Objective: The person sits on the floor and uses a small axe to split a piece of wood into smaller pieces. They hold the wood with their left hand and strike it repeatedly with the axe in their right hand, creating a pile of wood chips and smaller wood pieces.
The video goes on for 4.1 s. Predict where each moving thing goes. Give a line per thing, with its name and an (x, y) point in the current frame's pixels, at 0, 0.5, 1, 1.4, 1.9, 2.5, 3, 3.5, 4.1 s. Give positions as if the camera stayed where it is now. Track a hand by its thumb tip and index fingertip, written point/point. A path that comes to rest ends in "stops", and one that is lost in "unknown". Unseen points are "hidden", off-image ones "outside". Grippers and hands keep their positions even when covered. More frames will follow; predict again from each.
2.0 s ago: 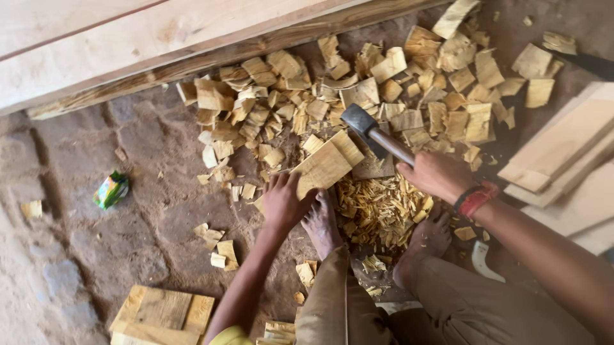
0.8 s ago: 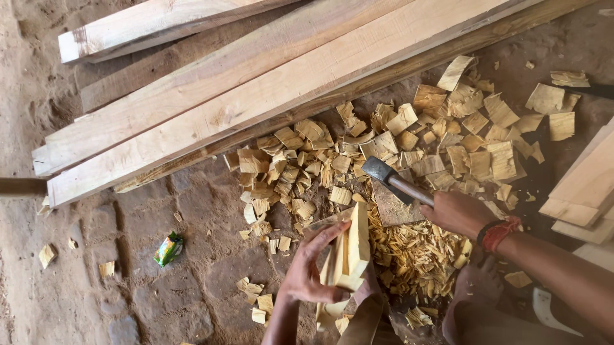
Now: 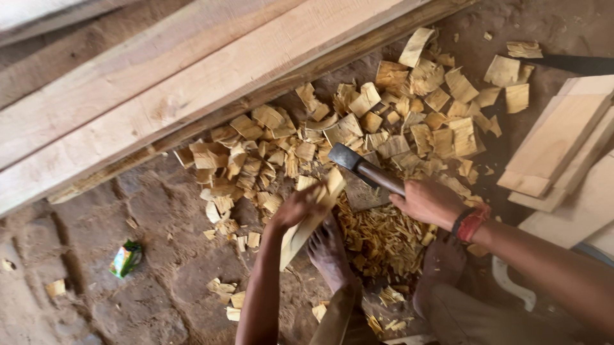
small axe with wooden handle: (377, 176) (377, 180) (370, 176) (363, 175) (367, 170) (370, 170) (373, 185) (391, 191) (380, 173)
short yellow board with notched ends: (311, 218) (316, 219) (285, 215) (224, 264) (208, 262) (206, 262) (274, 209) (297, 216) (304, 215)
left hand: (329, 208)/(326, 178) (335, 208)/(319, 180) (298, 200)/(282, 182) (211, 274)/(219, 249) (193, 269)/(199, 240) (191, 268)/(202, 241) (301, 173)/(284, 170) (322, 214)/(300, 177) (313, 217)/(307, 184)
right hand: (399, 196)/(418, 202) (398, 200)/(420, 208) (388, 195)/(403, 197) (379, 193)/(394, 191) (381, 190)/(401, 191) (377, 187)/(401, 189) (374, 200)/(396, 207) (391, 212)/(408, 221) (399, 201)/(403, 208)

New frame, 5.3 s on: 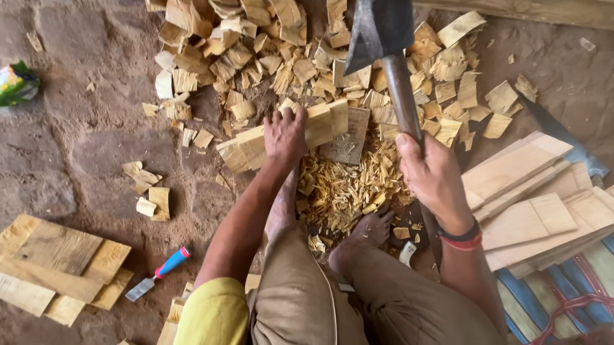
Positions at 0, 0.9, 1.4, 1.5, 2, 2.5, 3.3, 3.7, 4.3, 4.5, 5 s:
small axe with wooden handle: (406, 110) (387, 119) (373, 148) (381, 138) (374, 139) (368, 145) (390, 135) (370, 154) (371, 141) (399, 119) (392, 118)
right hand: (402, 146)/(398, 158) (385, 140)/(384, 155) (372, 160)/(373, 176) (382, 158)/(381, 175) (370, 158)/(371, 171) (372, 160)/(372, 178) (392, 161)/(387, 174) (364, 168)/(364, 180) (368, 152)/(372, 168) (401, 148)/(398, 163) (394, 137)/(390, 152)

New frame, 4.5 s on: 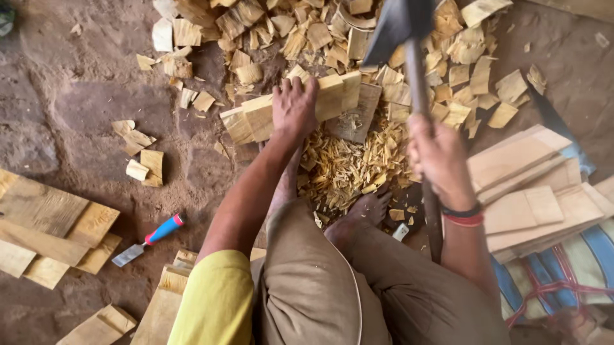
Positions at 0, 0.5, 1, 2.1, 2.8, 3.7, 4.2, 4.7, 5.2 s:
small axe with wooden handle: (418, 94) (411, 93) (397, 111) (385, 130) (370, 129) (367, 127) (377, 124) (387, 117) (386, 119)
short yellow board with notched ends: (291, 107) (291, 109) (292, 109) (283, 106) (282, 107) (282, 87) (250, 104) (277, 101) (256, 108)
left hand: (300, 113)/(311, 79) (301, 103)/(315, 67) (301, 114)/(314, 81) (300, 97)/(298, 92) (259, 118)/(275, 98) (283, 90)/(286, 70) (224, 113)/(256, 86) (260, 89)/(288, 62) (236, 102)/(269, 83)
right hand: (417, 124)/(411, 140) (410, 113)/(403, 128) (389, 129)/(388, 144) (383, 147)/(380, 162) (371, 153)/(368, 155) (365, 149)/(363, 162) (377, 145)/(377, 170) (384, 136)/(384, 155) (381, 138)/(382, 156)

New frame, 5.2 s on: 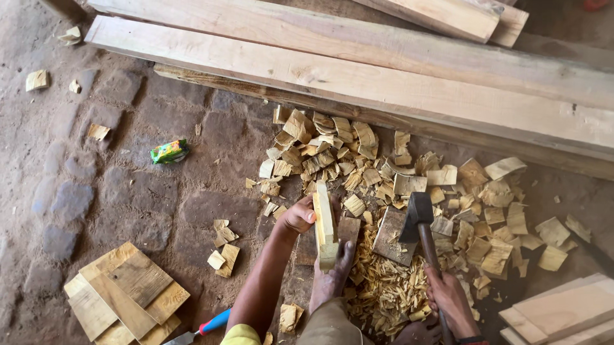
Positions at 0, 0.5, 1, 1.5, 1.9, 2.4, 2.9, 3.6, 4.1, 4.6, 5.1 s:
small axe with wooden handle: (430, 251) (428, 252) (428, 253) (428, 253) (427, 256) (423, 256) (420, 255) (424, 257) stops
short yellow board with notched ends: (325, 226) (329, 223) (333, 223) (331, 220) (327, 202) (334, 218) (339, 196) (347, 222) (347, 227) (348, 226) (360, 196)
left hand: (313, 221)/(336, 210) (317, 212)/(341, 200) (321, 209)/(344, 200) (324, 214)/(339, 200) (357, 204)/(357, 193) (361, 239)/(370, 206) (344, 219)/(329, 180) (367, 238)/(384, 208) (326, 306)/(309, 303) (356, 256)/(350, 213) (355, 228)/(341, 169)
right hand: (427, 268)/(429, 286) (426, 269)/(427, 287) (426, 269)/(427, 286) (425, 268)/(427, 287) (424, 271)/(425, 289) (422, 274)/(420, 290) (417, 274)/(411, 283) (421, 274)/(419, 290) (419, 277)/(417, 297) stops

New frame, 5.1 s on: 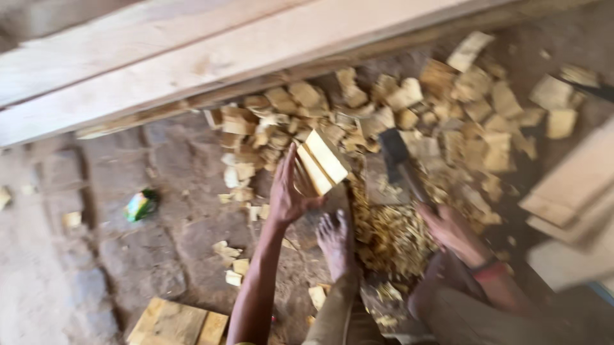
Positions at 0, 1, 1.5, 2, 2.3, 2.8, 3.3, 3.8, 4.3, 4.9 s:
small axe with wooden handle: (419, 191) (417, 195) (423, 179) (440, 158) (425, 174) (418, 182) (420, 180) (478, 146) (483, 148) (457, 167)
short yellow board with notched ends: (319, 165) (332, 189) (336, 195) (339, 194) stops
left hand: (327, 200)/(289, 146) (351, 201)/(346, 157) (358, 210)/(341, 176) (356, 207)/(344, 172) (348, 205)/(342, 174) (350, 205)/(346, 176) (350, 206)/(344, 175) (353, 207)/(343, 175) (352, 206)/(345, 177) (359, 209)/(346, 176)
right hand: (421, 207)/(429, 227) (425, 221)/(423, 231) (433, 211)/(431, 222) (452, 197)/(447, 204) (429, 203)/(429, 218) (422, 204)/(427, 222) (427, 201)/(430, 215) (480, 183)/(471, 193) (488, 184)/(482, 198) (465, 201)/(462, 215)

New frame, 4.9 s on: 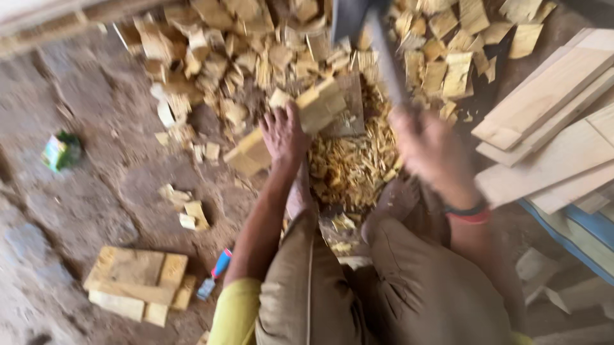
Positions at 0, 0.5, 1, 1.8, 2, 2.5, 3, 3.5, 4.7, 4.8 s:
small axe with wooden handle: (393, 82) (370, 96) (358, 125) (376, 98) (439, 61) (379, 99) (359, 126) (359, 110) (368, 122) (368, 122)
short yellow board with notched ends: (285, 127) (285, 128) (282, 129) (284, 126) (284, 127) (284, 127) (282, 129) (286, 128) (259, 134) (261, 138)
left hand: (306, 138)/(289, 102) (298, 134)/(286, 100) (302, 139)/(286, 100) (293, 134)/(287, 102) (292, 134)/(286, 100) (292, 137)/(286, 101) (298, 140)/(285, 100) (295, 138)/(287, 101) (263, 149)/(248, 98) (266, 150)/(251, 100)
right hand: (398, 120)/(396, 135) (374, 127)/(376, 144) (362, 143)/(372, 159) (377, 129)/(376, 141) (430, 86)/(424, 107) (384, 134)/(384, 145) (364, 147)/(373, 165) (365, 137)/(371, 150) (371, 148)/(374, 162) (370, 148)/(374, 163)

